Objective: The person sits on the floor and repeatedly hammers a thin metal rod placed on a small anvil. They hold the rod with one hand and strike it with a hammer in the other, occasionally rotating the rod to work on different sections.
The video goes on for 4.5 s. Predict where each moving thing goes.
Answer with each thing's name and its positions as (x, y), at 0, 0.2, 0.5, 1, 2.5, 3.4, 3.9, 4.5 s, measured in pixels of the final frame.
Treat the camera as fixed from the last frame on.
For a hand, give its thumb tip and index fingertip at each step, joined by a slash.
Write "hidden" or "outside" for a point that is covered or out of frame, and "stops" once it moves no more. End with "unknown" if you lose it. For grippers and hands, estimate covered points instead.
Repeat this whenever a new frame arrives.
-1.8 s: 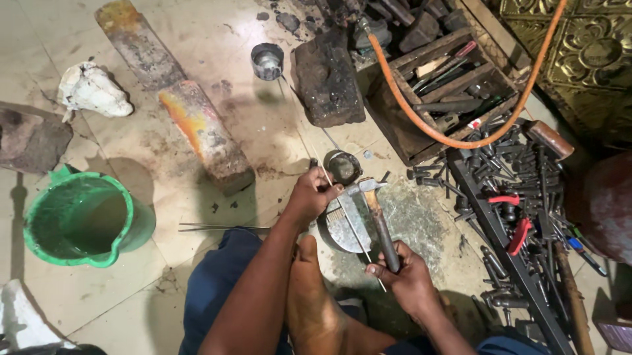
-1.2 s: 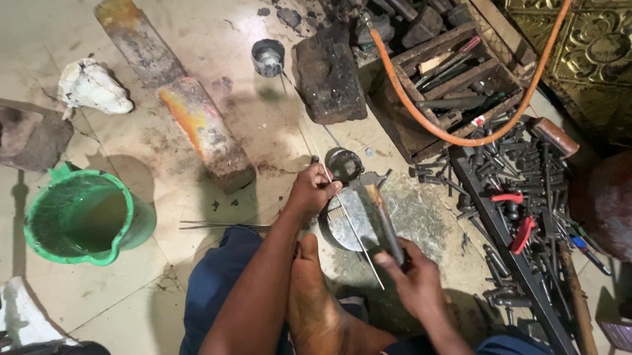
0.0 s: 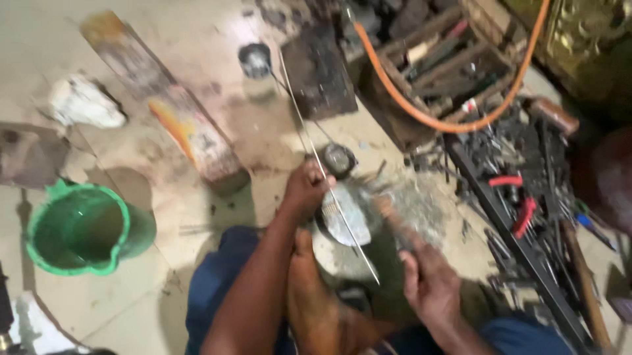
small hammer with wooden handle: (403, 237) (382, 237) (381, 239) (408, 226) (389, 219) (389, 243) (402, 230) (391, 227)
right hand: (406, 254)/(408, 233) (394, 265)/(396, 236) (394, 263)/(396, 246) (403, 247)/(406, 231) (392, 243)/(396, 230) (409, 253)/(414, 232) (408, 253)/(416, 236) (393, 247)/(399, 236)

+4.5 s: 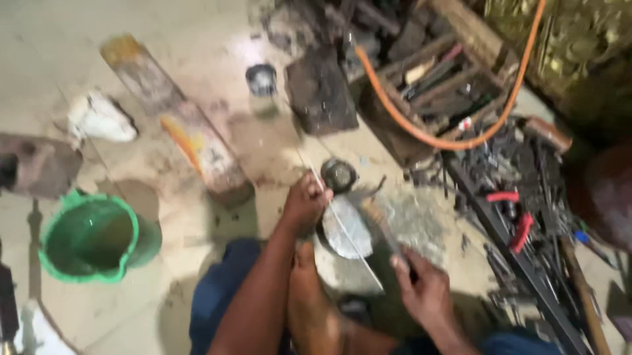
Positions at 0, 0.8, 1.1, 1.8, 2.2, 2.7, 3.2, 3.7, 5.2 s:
small hammer with wooden handle: (391, 242) (393, 242) (396, 239) (377, 251) (381, 246) (404, 247) (377, 255) (400, 249) (417, 247)
right hand: (394, 262)/(400, 251) (368, 273)/(384, 271) (371, 269)/(385, 263) (391, 277)/(390, 248) (394, 280)/(394, 248) (410, 271)/(413, 252) (388, 282)/(387, 250) (414, 270)/(420, 245) (377, 259)/(372, 261)

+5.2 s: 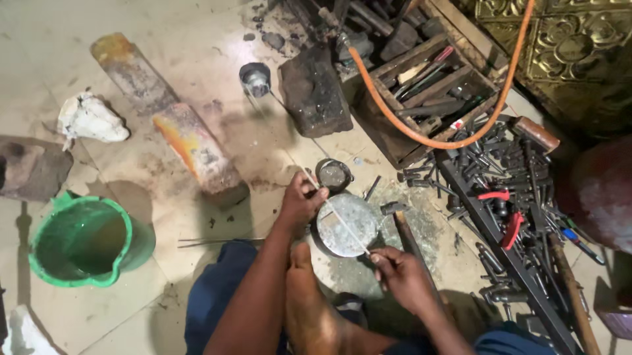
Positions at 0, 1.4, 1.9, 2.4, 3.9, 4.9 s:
long thin metal rod: (314, 182) (319, 180) (319, 177) (317, 175) (308, 167) (309, 172)
small hammer with wooden handle: (412, 251) (412, 251) (415, 249) (403, 237) (386, 240) (378, 250)
left hand: (325, 192)/(315, 185) (338, 192)/(326, 184) (337, 193)/(327, 184) (335, 194)/(325, 185) (333, 196)/(320, 188) (329, 196)/(317, 189)
right hand: (372, 258)/(367, 261) (382, 255)/(379, 259) (404, 251)/(418, 236) (412, 257)/(417, 228) (403, 267)/(399, 237) (395, 277)/(393, 248)

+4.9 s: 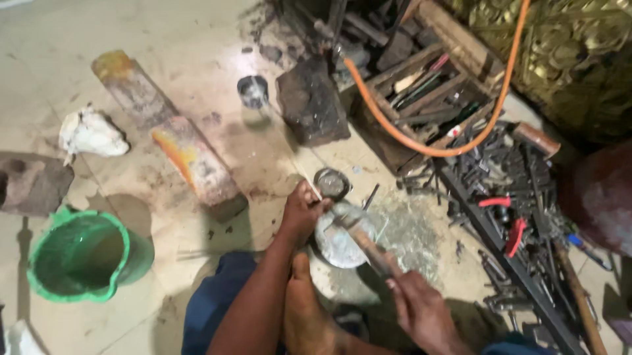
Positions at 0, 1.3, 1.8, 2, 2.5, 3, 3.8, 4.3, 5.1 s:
long thin metal rod: (309, 181) (308, 180) (308, 179) (308, 179) (306, 175) (305, 176) (302, 173) (303, 176) (295, 166)
small hammer with wooden handle: (378, 259) (398, 248) (404, 244) (408, 241) (401, 245) (424, 255) (387, 249) (417, 252) (403, 244)
left hand: (330, 205)/(318, 198) (332, 203)/(321, 197) (330, 199)/(320, 191) (332, 198)/(321, 191) (330, 198)/(320, 193) (328, 197)/(318, 191) (325, 199)/(316, 191) (324, 200)/(315, 194) (321, 191)/(311, 185)
right hand: (397, 287)/(395, 258) (381, 269)/(389, 262) (386, 265)/(393, 255) (389, 262)/(396, 252) (399, 258)/(404, 237) (420, 267)/(425, 243) (401, 278)/(400, 252) (411, 271)/(416, 244) (400, 266)/(401, 261)

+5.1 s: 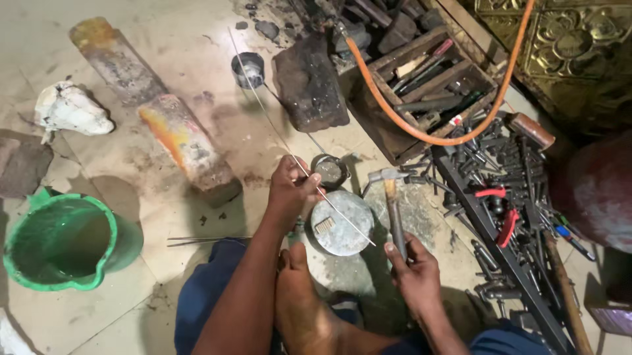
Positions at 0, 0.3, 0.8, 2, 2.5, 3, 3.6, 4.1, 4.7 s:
long thin metal rod: (290, 151) (295, 155) (296, 154) (274, 154) (272, 157) (271, 158) (273, 158) (273, 157) (299, 155)
small hammer with wooden handle: (397, 232) (385, 251) (427, 248) (399, 209) stops
small ridged metal piece: (325, 226) (325, 226) (325, 226) (339, 223) (341, 226) (340, 225) (339, 223) (337, 223) (330, 222)
left hand: (317, 178)/(306, 171) (316, 172)/(305, 164) (310, 157)/(299, 149) (275, 152)/(272, 137) (267, 147)/(263, 135) (267, 148)/(264, 133) (268, 146)/(264, 134) (272, 146)/(268, 136) (309, 162)/(302, 153)
right hand: (393, 254)/(394, 249) (393, 263)/(387, 265) (416, 258)/(415, 260) (354, 232)/(356, 221) (356, 233)/(356, 223) (357, 231)/(357, 221) (357, 230)/(356, 220) (355, 229)/(354, 217) (372, 228)/(362, 223)

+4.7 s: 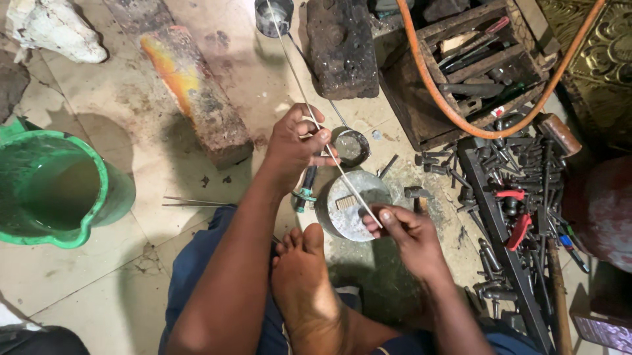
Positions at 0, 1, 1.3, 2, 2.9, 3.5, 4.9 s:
long thin metal rod: (316, 123) (342, 129) (343, 130) (338, 123) (337, 126) (333, 126) (328, 121)
small hammer with wooden handle: (420, 205) (420, 205) (420, 205) (420, 205) (420, 205) (391, 238) (392, 242)
left hand: (328, 133)/(321, 121) (357, 167)/(353, 142) (358, 168)/(355, 143) (350, 170)/(349, 146) (348, 172)/(343, 154) (344, 173)/(340, 149) (338, 170)/(333, 151)
right hand: (380, 212)/(370, 206) (380, 240)/(374, 232) (380, 242)/(374, 233) (377, 245)/(372, 235) (410, 236)/(421, 226) (405, 266)/(414, 232) (409, 273)/(407, 254)

